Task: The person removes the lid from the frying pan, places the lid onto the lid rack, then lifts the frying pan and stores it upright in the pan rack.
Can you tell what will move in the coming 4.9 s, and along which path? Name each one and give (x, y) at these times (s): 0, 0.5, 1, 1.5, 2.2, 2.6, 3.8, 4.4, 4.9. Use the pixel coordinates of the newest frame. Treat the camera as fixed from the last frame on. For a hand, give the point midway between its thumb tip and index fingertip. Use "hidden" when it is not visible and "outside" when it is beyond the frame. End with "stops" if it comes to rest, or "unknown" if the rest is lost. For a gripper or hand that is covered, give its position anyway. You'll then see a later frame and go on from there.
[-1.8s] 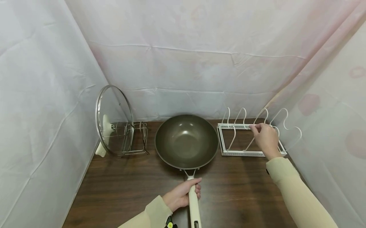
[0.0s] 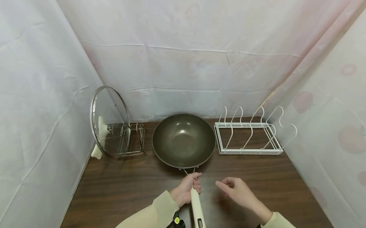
frying pan with cream handle: (184, 142) (184, 141) (184, 142) (184, 142) (184, 138) (184, 130) (189, 122) (195, 113) (198, 105)
left hand: (198, 178) (200, 179) (201, 179) (201, 179) (202, 175) (203, 170) (211, 165) (218, 158) (224, 158)
right hand: (218, 187) (207, 211) (202, 221) (194, 216) (194, 208) (193, 208) (201, 204) (207, 198) (211, 194)

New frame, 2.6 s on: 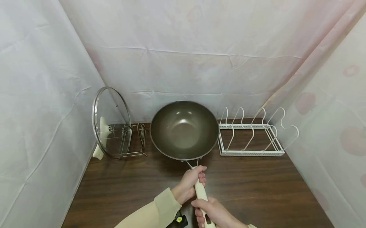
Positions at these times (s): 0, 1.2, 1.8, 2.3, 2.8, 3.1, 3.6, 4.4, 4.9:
frying pan with cream handle: (185, 131) (190, 122) (196, 113) (199, 106) (204, 103) (205, 102) (205, 101) (206, 96) (210, 95)
left hand: (204, 171) (212, 166) (219, 159) (225, 159) (223, 155) (226, 157) (227, 155) (228, 152) (232, 150)
right hand: (194, 209) (201, 205) (208, 199) (211, 195) (215, 192) (217, 191) (218, 191) (220, 187) (222, 182)

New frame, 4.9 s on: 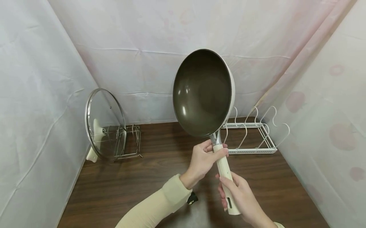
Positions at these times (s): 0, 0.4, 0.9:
frying pan with cream handle: (204, 95) (210, 93) (221, 92)
left hand: (226, 149) (231, 149) (241, 150)
right hand: (217, 180) (222, 183) (229, 184)

